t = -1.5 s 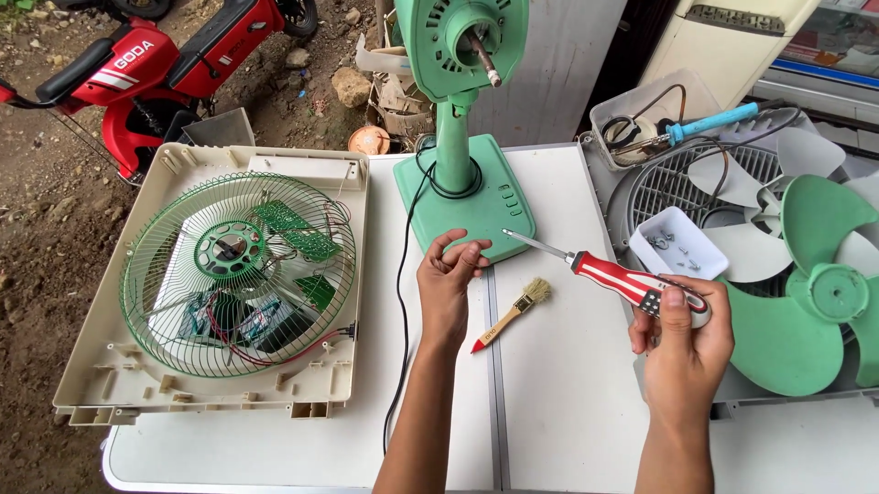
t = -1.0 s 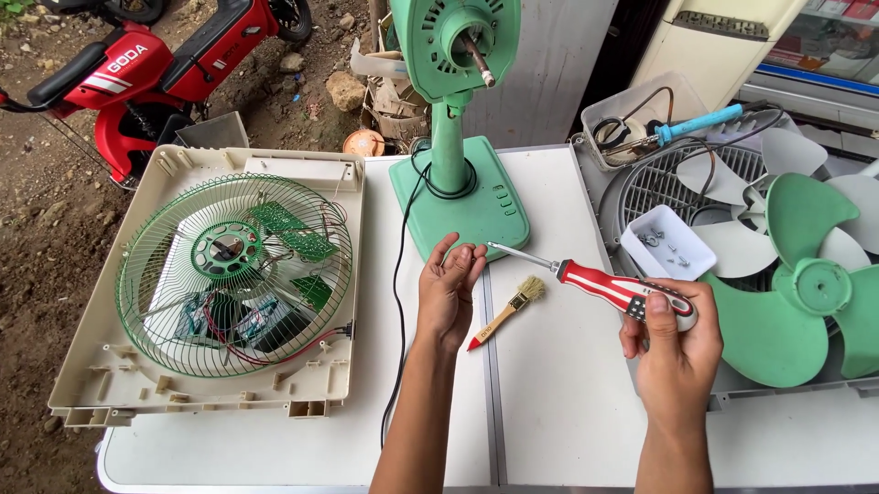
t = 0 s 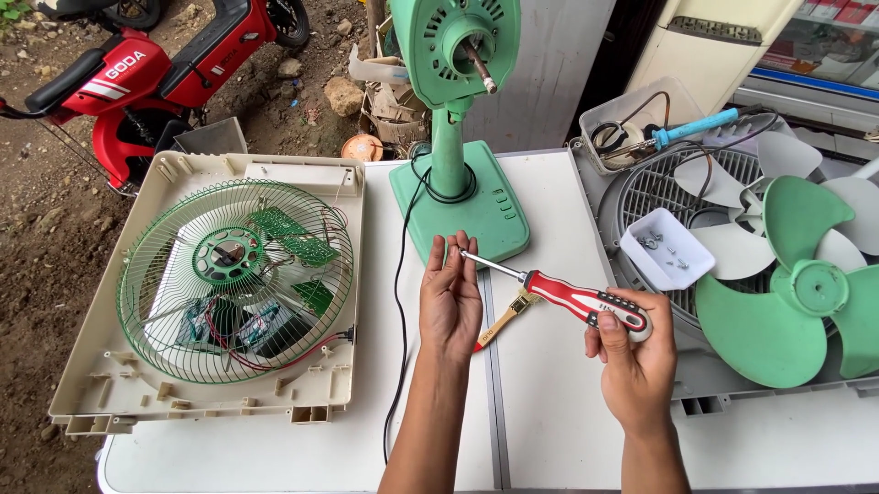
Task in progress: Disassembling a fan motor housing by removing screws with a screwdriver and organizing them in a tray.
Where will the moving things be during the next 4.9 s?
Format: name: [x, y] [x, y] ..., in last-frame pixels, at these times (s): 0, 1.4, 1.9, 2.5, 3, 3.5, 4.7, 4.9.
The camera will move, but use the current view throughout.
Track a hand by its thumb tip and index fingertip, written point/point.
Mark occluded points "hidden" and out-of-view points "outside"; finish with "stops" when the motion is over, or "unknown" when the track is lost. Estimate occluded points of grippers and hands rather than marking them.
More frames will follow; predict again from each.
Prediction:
red and white flag-pattern screwdriver: [563, 294] [561, 275] [548, 183] [509, 142] [501, 130] [499, 114] [490, 119] [489, 120]
small metal screw: [459, 251] [461, 221] [453, 101] [441, 53] [437, 43] stops
left hand: [455, 255]/[443, 239] [405, 224]/[423, 199] [427, 77]/[391, 9] [433, 74]/[394, 14] [431, 72]/[393, 11] [429, 74]/[395, 9] [495, 125]/[502, 144] [482, 129]/[519, 105]
right hand: [609, 314]/[611, 299] [602, 309]/[612, 285] [575, 225]/[602, 204] [517, 201]/[563, 174] [509, 188]/[552, 161] [512, 173]/[560, 131] [504, 191]/[540, 153] [504, 183]/[547, 177]

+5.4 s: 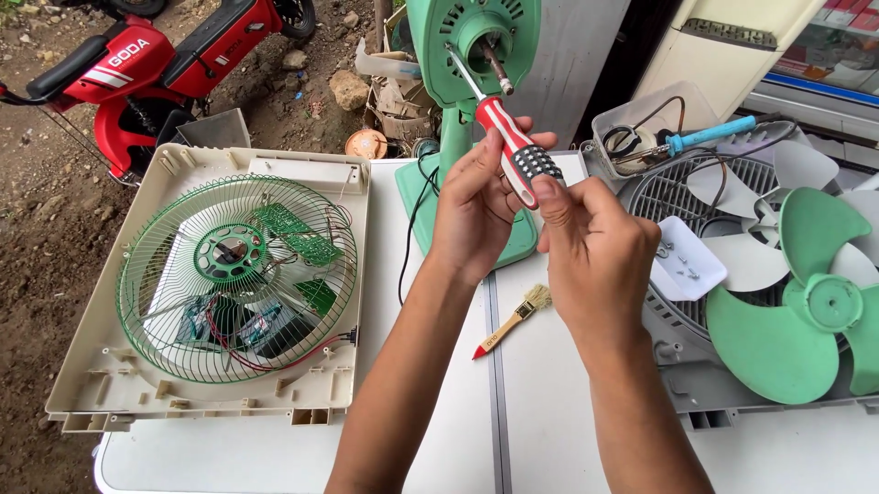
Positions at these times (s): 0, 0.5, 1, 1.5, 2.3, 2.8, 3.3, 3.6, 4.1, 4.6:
left hand: [495, 134]/[529, 127] [513, 134]/[532, 124] [508, 125]/[538, 131] [509, 127]/[522, 133] [500, 131]/[538, 111] [498, 133]/[527, 100] [494, 126]/[524, 99] [504, 118]/[506, 131] [511, 126]/[533, 127] [513, 123]/[528, 126]
right hand: [541, 179]/[547, 221] [523, 203]/[574, 197] [509, 218]/[576, 192] [518, 204]/[591, 183] [527, 189]/[565, 201] [529, 175]/[563, 195] [524, 173]/[555, 210] [510, 199]/[550, 155] [513, 199]/[584, 131] [528, 190]/[568, 148]

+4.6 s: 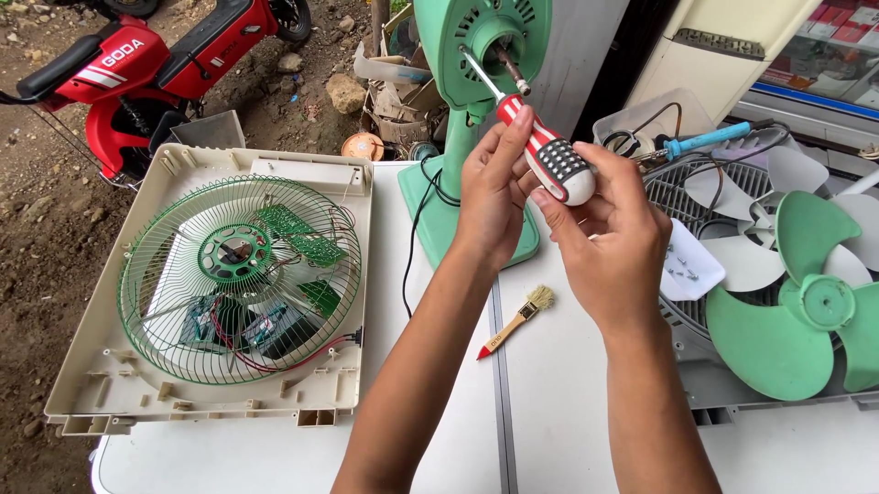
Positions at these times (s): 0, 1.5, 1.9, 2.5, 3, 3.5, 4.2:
left hand: [524, 124]/[537, 128] [523, 132]/[533, 101] [512, 123]/[535, 99] [520, 114]/[537, 117] [501, 109]/[532, 103] [454, 64]/[431, 35] [453, 68]/[437, 46]
right hand: [542, 189]/[581, 148] [582, 158]/[561, 186] [553, 165]/[558, 205] [524, 178]/[591, 135] [525, 165]/[562, 122] [522, 148]/[546, 150] [504, 148]/[539, 140]

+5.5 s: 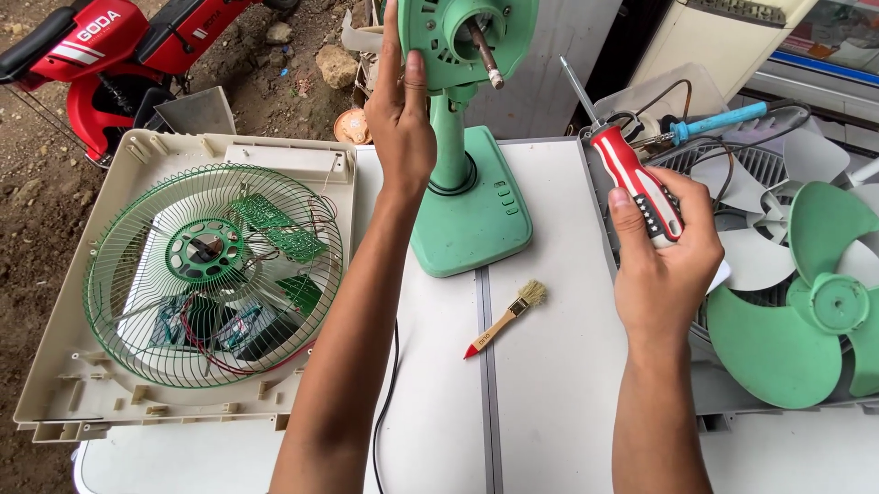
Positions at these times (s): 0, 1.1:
red and white flag-pattern screwdriver: [621, 158] [530, 285]
green desk fan body: [450, 126] [443, 146]
left hand: [413, 54]/[388, 4] [123, 311]/[60, 350]
right hand: [621, 190]/[646, 175] [534, 302]/[546, 295]

